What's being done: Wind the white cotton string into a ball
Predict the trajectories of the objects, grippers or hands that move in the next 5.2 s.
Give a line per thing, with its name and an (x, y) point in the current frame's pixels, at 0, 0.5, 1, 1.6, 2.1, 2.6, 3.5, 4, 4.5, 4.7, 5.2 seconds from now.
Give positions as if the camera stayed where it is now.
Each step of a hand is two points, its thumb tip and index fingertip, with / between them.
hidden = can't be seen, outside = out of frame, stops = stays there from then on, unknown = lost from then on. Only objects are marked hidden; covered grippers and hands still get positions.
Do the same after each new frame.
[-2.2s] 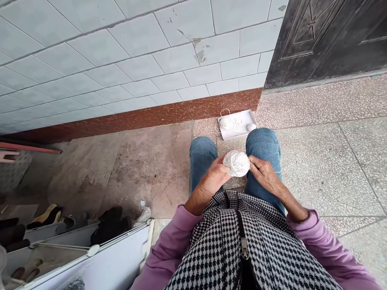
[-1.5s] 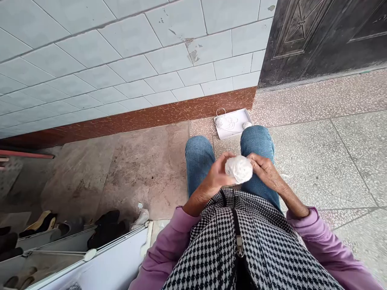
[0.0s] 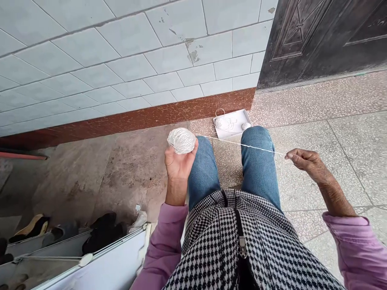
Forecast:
large white string ball: (181, 140) (130, 148) (143, 151) (177, 128) (204, 126) (180, 129) (166, 148) (207, 154) (194, 141) (194, 138) (230, 167)
left hand: (169, 140)/(173, 134) (121, 147)/(127, 147) (133, 154)/(138, 149) (165, 128)/(170, 124) (193, 124)/(196, 120) (169, 127)/(176, 124) (156, 147)/(159, 145) (203, 152)/(204, 148) (187, 141)/(188, 137) (188, 138)/(190, 134) (228, 175)/(235, 162)

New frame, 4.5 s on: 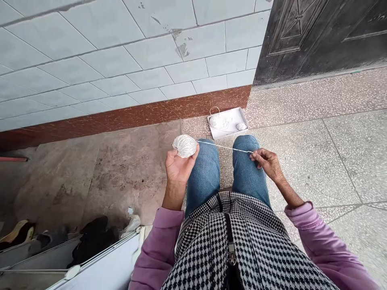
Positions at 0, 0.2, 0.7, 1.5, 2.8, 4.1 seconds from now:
large white string ball: (185, 146) (185, 142) (224, 176) (208, 156) (215, 171) (203, 144)
left hand: (177, 146)/(179, 141) (178, 144)/(181, 138) (221, 185)/(228, 170) (204, 160)/(215, 145) (209, 175)/(221, 162) (196, 150)/(208, 139)
right hand: (251, 154)/(252, 158) (251, 155)/(253, 161) (286, 142)/(287, 148) (266, 148)/(268, 154) (272, 148)/(272, 155) (263, 167)/(257, 174)

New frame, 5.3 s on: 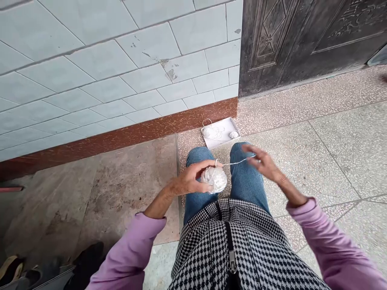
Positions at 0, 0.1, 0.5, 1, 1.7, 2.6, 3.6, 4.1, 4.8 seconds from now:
large white string ball: (214, 179) (218, 174) (210, 164) (220, 156) (221, 159) (233, 170) (229, 176) (230, 187) (223, 188)
left hand: (211, 190)/(221, 167) (214, 185)/(222, 161) (201, 166)/(214, 152) (213, 154)/(220, 149) (228, 166)/(224, 152) (239, 178)/(231, 162) (225, 183)/(229, 165) (228, 193)/(235, 176) (221, 198)/(228, 174)
right hand: (249, 158)/(244, 149) (232, 168)/(226, 163) (259, 157)/(258, 163) (229, 168)/(226, 168) (232, 180)/(235, 188) (233, 156)/(238, 163) (232, 171)/(236, 180) (235, 176)/(239, 182) (230, 186)/(231, 192)

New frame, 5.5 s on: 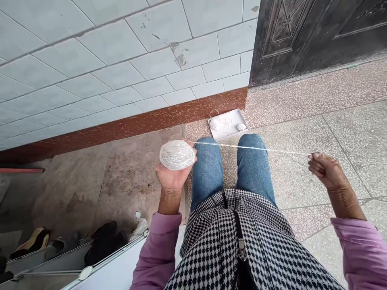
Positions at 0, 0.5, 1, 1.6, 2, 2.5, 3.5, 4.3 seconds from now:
large white string ball: (177, 155) (226, 163) (227, 156) (233, 182) (250, 173) (240, 146) (230, 168) (228, 181)
left hand: (166, 161)/(181, 140) (219, 165)/(229, 153) (231, 163)/(224, 147) (231, 186)/(234, 172) (254, 175)/(248, 160) (246, 149)/(239, 138) (231, 177)/(230, 162) (226, 196)/(230, 169)
right hand: (309, 153)/(307, 159) (274, 150)/(268, 149) (232, 180)/(232, 187) (236, 165)/(235, 174) (249, 159)/(245, 169) (244, 166)/(247, 177) (234, 161)/(239, 169) (235, 162)/(239, 172)

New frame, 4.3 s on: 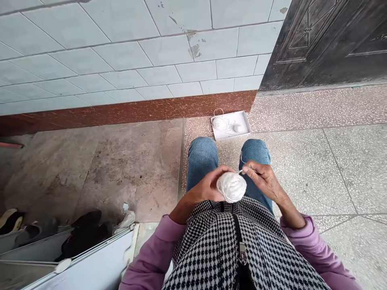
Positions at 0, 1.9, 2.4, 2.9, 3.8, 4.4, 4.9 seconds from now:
large white string ball: (232, 186) (229, 190) (232, 192) (224, 181) (223, 165) (220, 180) (230, 192)
left hand: (229, 202)/(234, 174) (227, 207)/(233, 170) (227, 208)/(236, 178) (223, 195)/(226, 169) (222, 178)/(225, 149) (219, 194)/(223, 163) (228, 210)/(235, 179)
right hand: (243, 168)/(244, 179) (236, 171)/(238, 182) (235, 178)/(237, 187) (230, 187)/(234, 194) (237, 161)/(240, 171) (231, 172)/(237, 182) (233, 171)/(238, 181)

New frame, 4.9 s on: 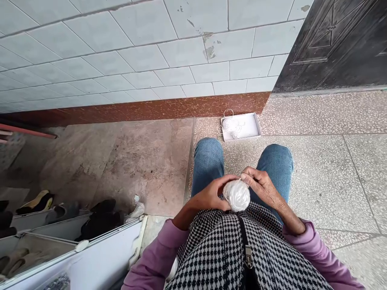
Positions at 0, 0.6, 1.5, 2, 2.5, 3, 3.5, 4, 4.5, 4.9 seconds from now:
large white string ball: (236, 195) (236, 194) (242, 183) (230, 166) (226, 166) (226, 167) (225, 173) (233, 193) (237, 181) (233, 176)
left hand: (234, 214)/(243, 182) (234, 210)/(242, 182) (239, 197)/(239, 169) (233, 177)/(228, 157) (229, 177)/(223, 156) (227, 179)/(222, 158) (221, 180)/(226, 161) (228, 207)/(237, 181) (236, 194)/(238, 170) (228, 182)/(233, 163)
right hand: (241, 174)/(245, 184) (240, 180)/(245, 188) (247, 166)/(251, 176) (235, 187)/(241, 195) (233, 191)/(239, 200) (233, 190)/(239, 199) (235, 183)/(241, 193) (243, 176)/(246, 186) (241, 179)/(246, 188) (244, 174)/(243, 181)

